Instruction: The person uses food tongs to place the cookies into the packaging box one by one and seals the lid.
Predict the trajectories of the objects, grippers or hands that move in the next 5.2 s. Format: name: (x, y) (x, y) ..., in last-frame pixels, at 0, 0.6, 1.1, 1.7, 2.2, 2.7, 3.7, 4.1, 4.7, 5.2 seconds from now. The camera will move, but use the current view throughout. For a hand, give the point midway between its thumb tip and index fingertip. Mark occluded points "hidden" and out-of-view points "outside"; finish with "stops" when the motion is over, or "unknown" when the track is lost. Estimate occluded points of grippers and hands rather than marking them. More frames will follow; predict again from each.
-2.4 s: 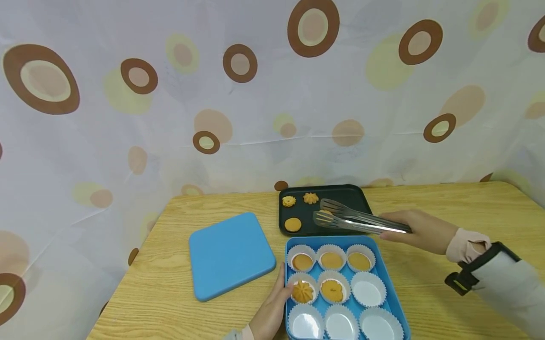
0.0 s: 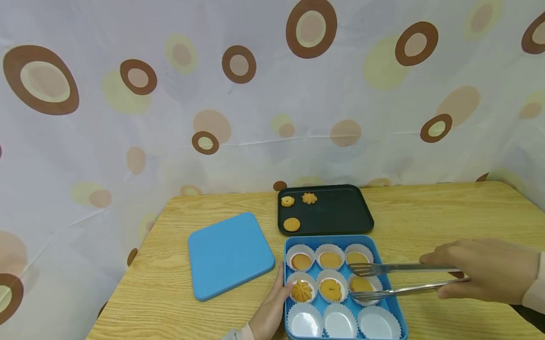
metal food tongs: (410, 280) (402, 255) (368, 214) (334, 213) (328, 219) (325, 220) (325, 220) (332, 216) (345, 229) (357, 272)
plain round cookie: (291, 224) (291, 224) (291, 224) (291, 224) (291, 224) (292, 224) (292, 221) (297, 216) (300, 230) (304, 279)
right hand: (429, 274) (424, 252) (388, 217) (352, 215) (343, 220) (339, 221) (340, 220) (351, 219) (367, 231) (381, 268)

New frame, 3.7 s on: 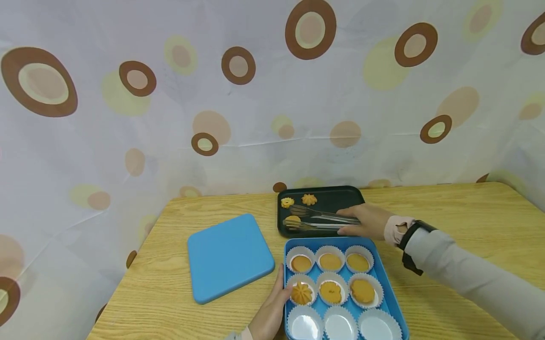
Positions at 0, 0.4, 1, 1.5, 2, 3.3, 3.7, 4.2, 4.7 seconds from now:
metal food tongs: (325, 221) (332, 217) (345, 231) (358, 274) (359, 304) (353, 311) (353, 310) (367, 259) (359, 215)
plain round cookie: (292, 223) (297, 218) (300, 232) (304, 281) (306, 312) (303, 321) (305, 326) stops
right hand: (340, 221) (351, 220) (367, 233) (382, 270) (383, 295) (372, 301) (374, 299) (390, 255) (379, 220)

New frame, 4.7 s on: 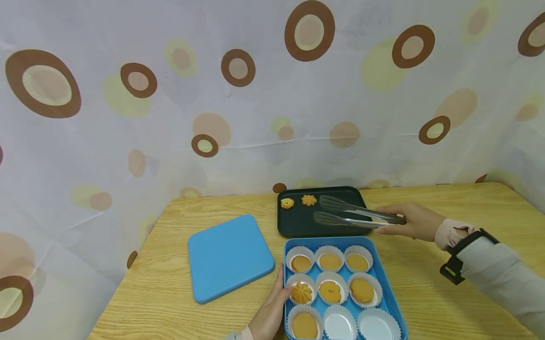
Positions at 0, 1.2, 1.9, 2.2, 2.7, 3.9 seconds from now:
metal food tongs: (359, 215) (337, 198) stops
right hand: (378, 220) (354, 203) (352, 203) (352, 203) (350, 203) (354, 200)

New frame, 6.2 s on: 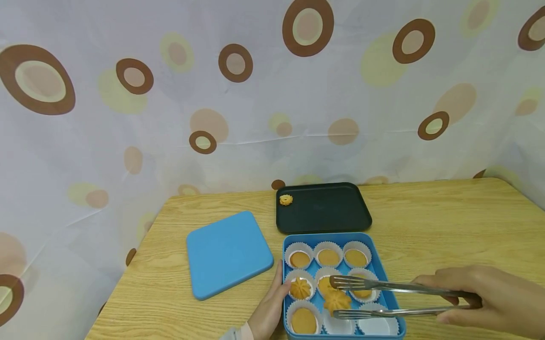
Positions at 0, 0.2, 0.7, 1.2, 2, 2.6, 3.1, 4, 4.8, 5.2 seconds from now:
metal food tongs: (404, 299) (404, 303) (398, 309) (393, 309) (387, 265) (351, 208) (333, 199) (317, 195) (309, 196) (310, 196)
star-shaped ridged cookie: (337, 301) (338, 306) (342, 317) (339, 318) stops
right hand: (422, 290) (422, 292) (417, 301) (410, 301) (409, 261) (373, 212) (351, 201) (335, 197) (327, 199) (326, 199)

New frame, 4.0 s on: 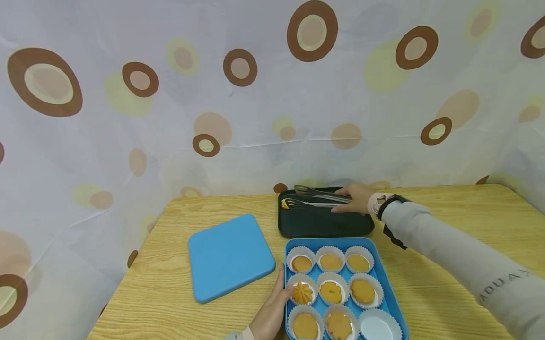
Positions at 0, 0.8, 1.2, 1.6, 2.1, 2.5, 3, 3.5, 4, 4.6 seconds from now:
metal food tongs: (319, 198) (312, 199) (312, 200) (312, 199) (317, 199) (331, 203) (352, 220) (380, 243) (411, 275) (427, 298)
pale yellow swirl cookie: (287, 203) (288, 202) (288, 203) (288, 201) (288, 199) (298, 201) (309, 217) (326, 242) (348, 280) (365, 306)
right hand: (337, 201) (330, 203) (329, 203) (328, 203) (334, 203) (350, 207) (370, 224) (401, 242) (432, 269) (450, 286)

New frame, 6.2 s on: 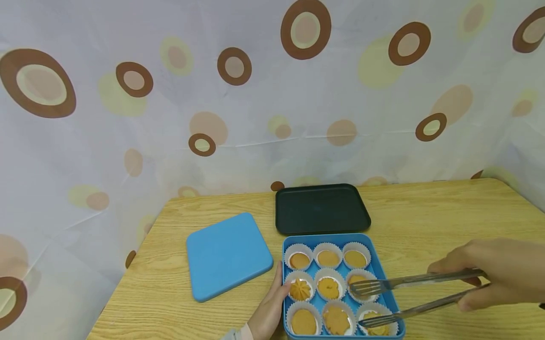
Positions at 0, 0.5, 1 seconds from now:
metal food tongs: (421, 295) (408, 225) (415, 217)
right hand: (443, 282) (429, 228) (433, 222)

